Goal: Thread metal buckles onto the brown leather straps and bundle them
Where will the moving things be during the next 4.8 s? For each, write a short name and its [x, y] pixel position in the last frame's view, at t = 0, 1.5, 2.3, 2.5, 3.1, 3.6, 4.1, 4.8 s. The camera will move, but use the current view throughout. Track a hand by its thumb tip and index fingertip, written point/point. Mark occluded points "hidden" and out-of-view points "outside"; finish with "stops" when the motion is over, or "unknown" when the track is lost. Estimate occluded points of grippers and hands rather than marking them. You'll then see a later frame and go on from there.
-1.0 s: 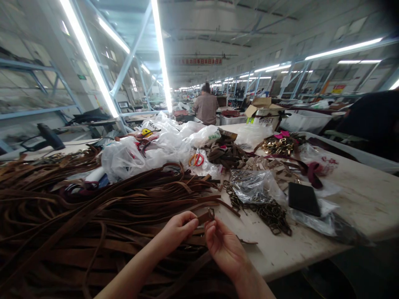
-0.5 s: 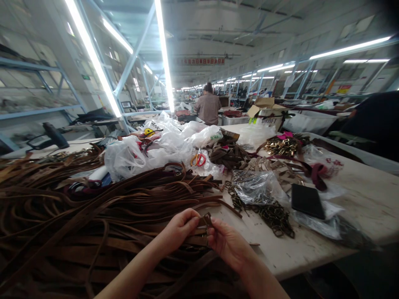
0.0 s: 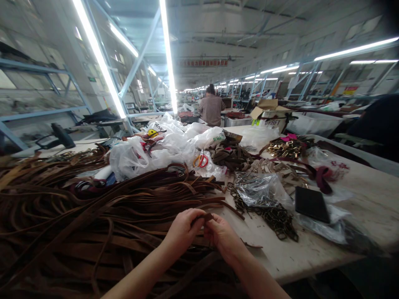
brown leather strap: [204, 218] [189, 216] [191, 225] [203, 227] [196, 234] [211, 237] stops
metal buckle: [206, 220] [195, 219] [198, 222] [201, 225] [206, 233] [210, 238] [214, 243] [214, 243]
brown leather strap: hidden hidden hidden hidden hidden [211, 219] [216, 229] [207, 213]
left hand: [204, 221]/[208, 218] [191, 211]/[197, 209] [199, 228]/[200, 221] [204, 232]/[203, 224] [184, 233]/[187, 235] [206, 217]/[205, 221] [210, 225]/[210, 229] [200, 212]/[198, 217]
right hand: [205, 217]/[205, 221] [196, 215]/[198, 219] [202, 221]/[204, 219] [215, 221]/[218, 218] [206, 228]/[202, 225] [216, 238]/[210, 232] [255, 211]/[252, 214] [229, 218]/[227, 217]

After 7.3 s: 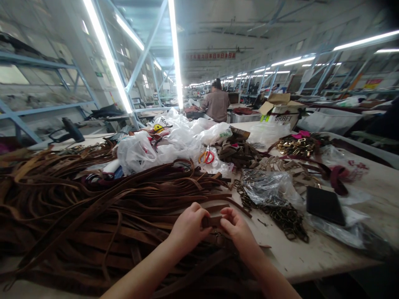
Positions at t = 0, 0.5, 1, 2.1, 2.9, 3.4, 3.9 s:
brown leather strap: [212, 222] [213, 238] [213, 238] [213, 238] [213, 238] [213, 238] hidden
metal buckle: [203, 222] [221, 241] stops
brown leather strap: hidden [212, 209] [222, 207] [218, 203] [218, 210] [220, 210] [224, 218]
metal buckle: hidden hidden [256, 212] [229, 217] [220, 223] [237, 214] [222, 218]
left hand: [210, 228]/[210, 220] [199, 218]/[196, 225] [213, 211]/[216, 210] [216, 213]/[215, 211] [218, 219]/[216, 218] [216, 212]/[214, 215] [217, 214]/[218, 216]
right hand: [220, 219]/[222, 213] [250, 226]/[249, 228] [260, 214]/[253, 211] [236, 223]/[233, 223] [220, 221]/[216, 225] [239, 211]/[239, 210] [222, 217]/[219, 216]

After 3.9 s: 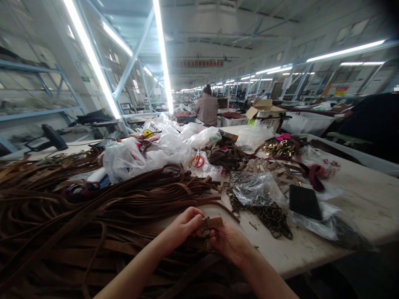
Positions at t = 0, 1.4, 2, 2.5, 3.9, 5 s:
brown leather strap: [209, 223] [194, 220] [201, 231] [194, 234] [197, 223] hidden
metal buckle: [206, 223] [195, 220] [210, 232] [201, 232] [205, 224] hidden
brown leather strap: hidden hidden hidden hidden [255, 261] [211, 216]
left hand: [204, 219]/[206, 221] [196, 226]/[194, 217] [199, 237]/[199, 215] [187, 240]/[187, 237] [249, 269]/[255, 268] [219, 220]/[214, 225]
right hand: [208, 222]/[207, 221] [200, 220]/[201, 220] [232, 229]/[233, 224] [203, 241]/[201, 236] [264, 262]/[266, 272] [221, 227]/[222, 231]

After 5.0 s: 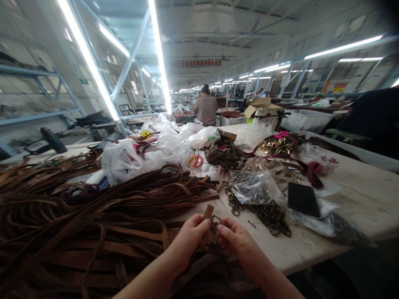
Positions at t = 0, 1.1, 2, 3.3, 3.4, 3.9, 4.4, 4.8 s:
brown leather strap: [208, 216] [208, 220] [224, 226] [220, 219] [221, 222] [231, 226] [235, 251] [230, 271]
metal buckle: [215, 221] [215, 227] [226, 225] [223, 217] [223, 221] [220, 227] [247, 252] [244, 275]
left hand: [215, 220]/[211, 225] [222, 228]/[215, 237] [223, 231]/[224, 236] [220, 219]/[219, 225] [221, 223]/[221, 224] [226, 236]/[227, 228] [183, 245]/[182, 247] [173, 219]/[173, 223]
right hand: [218, 226]/[219, 230] [219, 230]/[216, 226] [228, 226]/[227, 224] [226, 221]/[224, 224] [226, 224]/[224, 225] [243, 227]/[247, 222] [268, 249]/[266, 240] [248, 242]/[247, 237]

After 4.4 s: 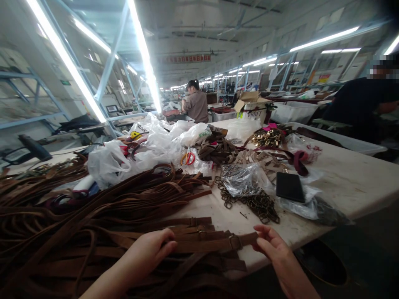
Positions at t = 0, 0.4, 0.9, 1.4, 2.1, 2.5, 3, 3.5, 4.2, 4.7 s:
brown leather strap: [226, 243] [221, 264] stops
metal buckle: [236, 243] [233, 265] stops
brown leather strap: hidden hidden [199, 212] [196, 206] [190, 209] [190, 208] [195, 218] [193, 214] [185, 214] [202, 219]
metal buckle: hidden hidden [229, 206] [215, 209] [192, 225] [206, 212] [203, 217] [196, 217] [188, 213] [198, 221]
left hand: [173, 244]/[173, 246] [163, 219]/[164, 223] [195, 232]/[207, 225] [192, 213]/[191, 219] [192, 219]/[187, 220] [188, 213]/[186, 220] [190, 222]/[190, 225] [193, 217]/[195, 220] [185, 219]/[185, 212] [195, 225]/[196, 219]
right hand: [254, 237]/[253, 229] [236, 233]/[236, 228] [233, 209]/[231, 208] [219, 214]/[219, 216] [195, 225]/[196, 228] [208, 214]/[209, 213] [205, 217]/[204, 218] [193, 216]/[194, 215] [189, 215]/[188, 219] [210, 217]/[214, 214]

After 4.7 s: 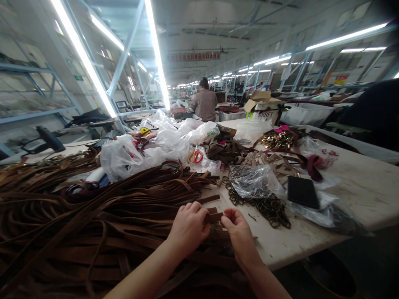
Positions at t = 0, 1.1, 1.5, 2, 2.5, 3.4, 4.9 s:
brown leather strap: [214, 218] [216, 232] [194, 225] [193, 216] [205, 215] hidden hidden
metal buckle: [209, 218] [211, 232] [206, 223] [202, 216] stops
brown leather strap: hidden hidden hidden hidden [193, 218] [199, 210] [197, 209]
metal buckle: hidden hidden hidden hidden hidden [198, 218] [210, 211]
left hand: [206, 223]/[207, 217] [205, 237]/[205, 224] [176, 223]/[175, 226] [171, 215]/[171, 214] [194, 219]/[193, 221] [193, 215]/[193, 216] [191, 209]/[191, 212]

